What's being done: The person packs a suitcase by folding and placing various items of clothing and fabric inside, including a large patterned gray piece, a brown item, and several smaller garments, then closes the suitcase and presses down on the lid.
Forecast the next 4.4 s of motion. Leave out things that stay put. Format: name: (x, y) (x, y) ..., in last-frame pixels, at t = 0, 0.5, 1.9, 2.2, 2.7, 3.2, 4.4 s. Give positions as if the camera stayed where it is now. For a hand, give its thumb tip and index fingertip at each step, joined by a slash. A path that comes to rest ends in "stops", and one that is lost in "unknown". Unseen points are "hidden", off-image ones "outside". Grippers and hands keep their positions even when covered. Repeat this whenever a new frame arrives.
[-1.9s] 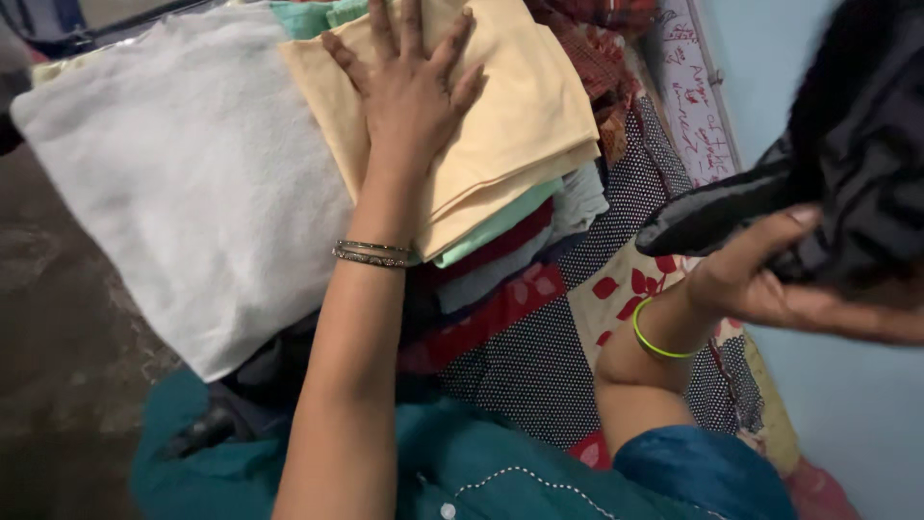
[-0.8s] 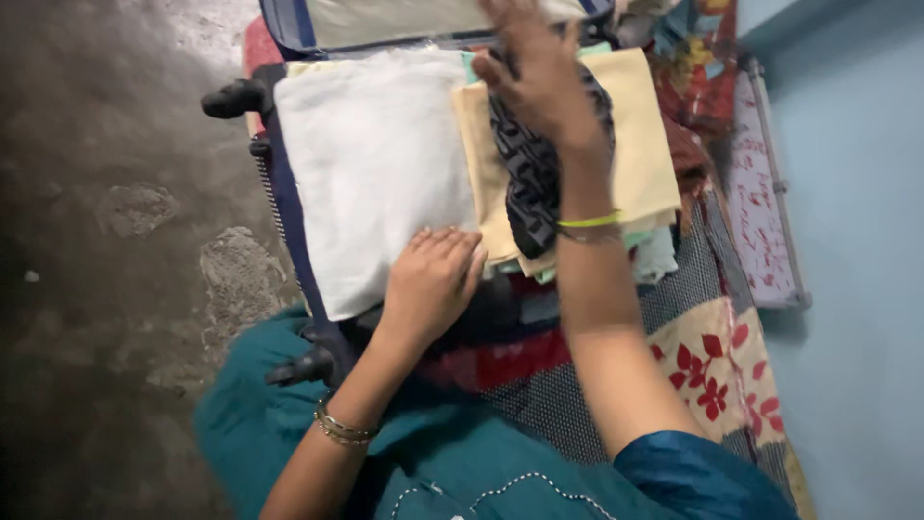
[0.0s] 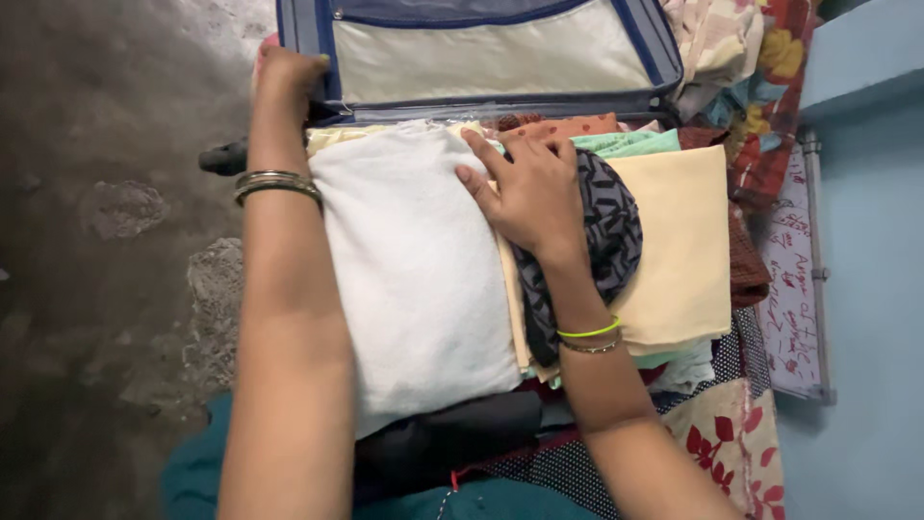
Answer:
blue wheeled suitcase: (491, 217) (484, 240) (547, 269) (546, 285) (545, 290) (526, 290) (522, 260)
left hand: (323, 61)/(286, 42) (286, 39)/(267, 5) (311, 295)/(300, 257) (343, 376)/(324, 299) (344, 368)/(318, 305) (330, 360)/(312, 299) (347, 352)/(317, 294)
right hand: (460, 173)/(465, 134) (456, 183)/(459, 149) (477, 490)/(468, 472) (498, 410)/(490, 388) (515, 461)/(503, 442) (349, 255)/(342, 204) (281, 45)/(289, 50)

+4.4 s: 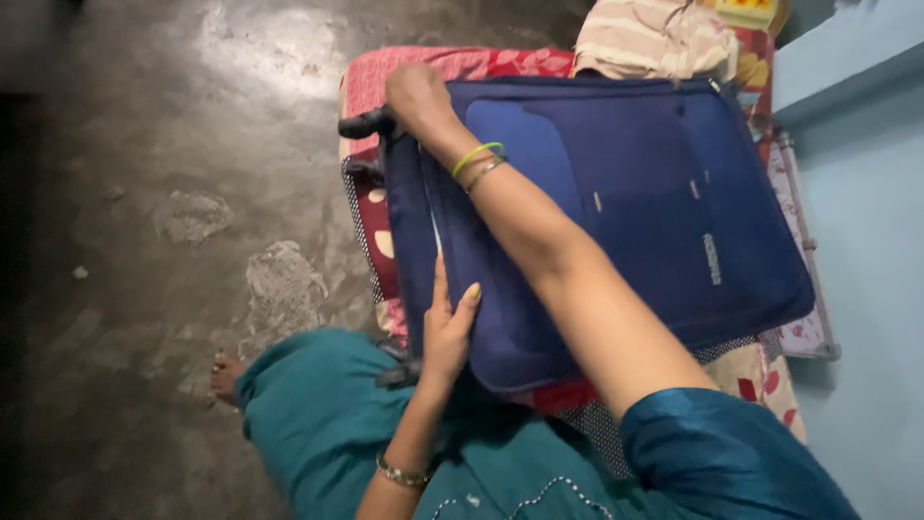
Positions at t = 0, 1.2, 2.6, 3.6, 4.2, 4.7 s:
blue wheeled suitcase: (592, 231) (608, 283) (630, 317) (619, 326) stops
left hand: (475, 289)/(441, 254) (491, 388)/(475, 378) (471, 401)/(474, 397) (510, 423)/(507, 398) (540, 457)/(537, 446) (588, 344)/(601, 304)
right hand: (398, 90)/(402, 94) (432, 343)/(433, 336) (561, 386)/(561, 369) (550, 419)/(544, 405) (523, 400)/(507, 391) (543, 436)/(538, 410)

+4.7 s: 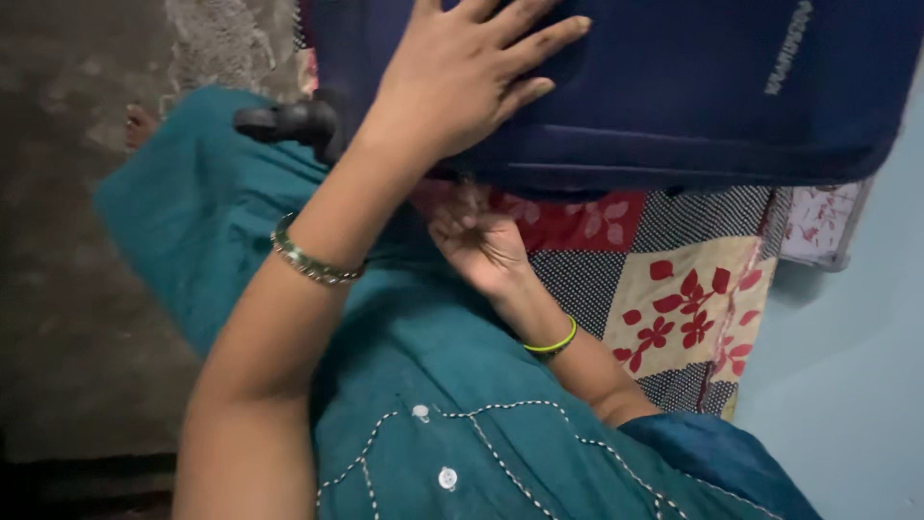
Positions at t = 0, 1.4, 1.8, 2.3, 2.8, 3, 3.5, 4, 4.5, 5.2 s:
blue wheeled suitcase: (606, 51) outside outside outside outside stops
left hand: (546, 80)/(580, 13) (725, 135)/(773, 69) (700, 123)/(748, 69) (751, 29)/outside (772, 9)/outside (770, 20)/outside (761, 49)/(791, 2) (756, 52)/(783, 4) (752, 43)/outside (769, 38)/outside
right hand: (467, 216)/(468, 187) (726, 187)/(724, 187) (762, 149)/(766, 138) (758, 102)/(760, 86) (805, 64)/(795, 48) (795, 45)/(774, 48) (789, 58)/(767, 53) (777, 85)/(766, 94) (731, 106)/(723, 118) (768, 24)/(767, 26)

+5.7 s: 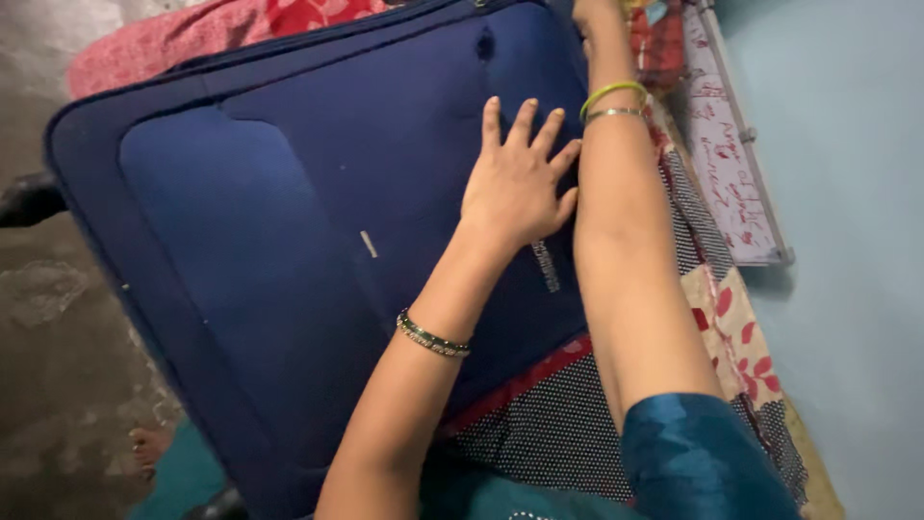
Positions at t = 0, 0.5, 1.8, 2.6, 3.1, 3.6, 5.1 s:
left hand: (575, 189)/(574, 133) (559, 168)/(555, 109) (449, 79)/(417, 16) (462, 93)/(417, 47) (456, 82)/(415, 39) (459, 86)/(426, 28) (337, 273)/(314, 212)
right hand: (580, 26)/(578, 30) outside outside outside outside unknown

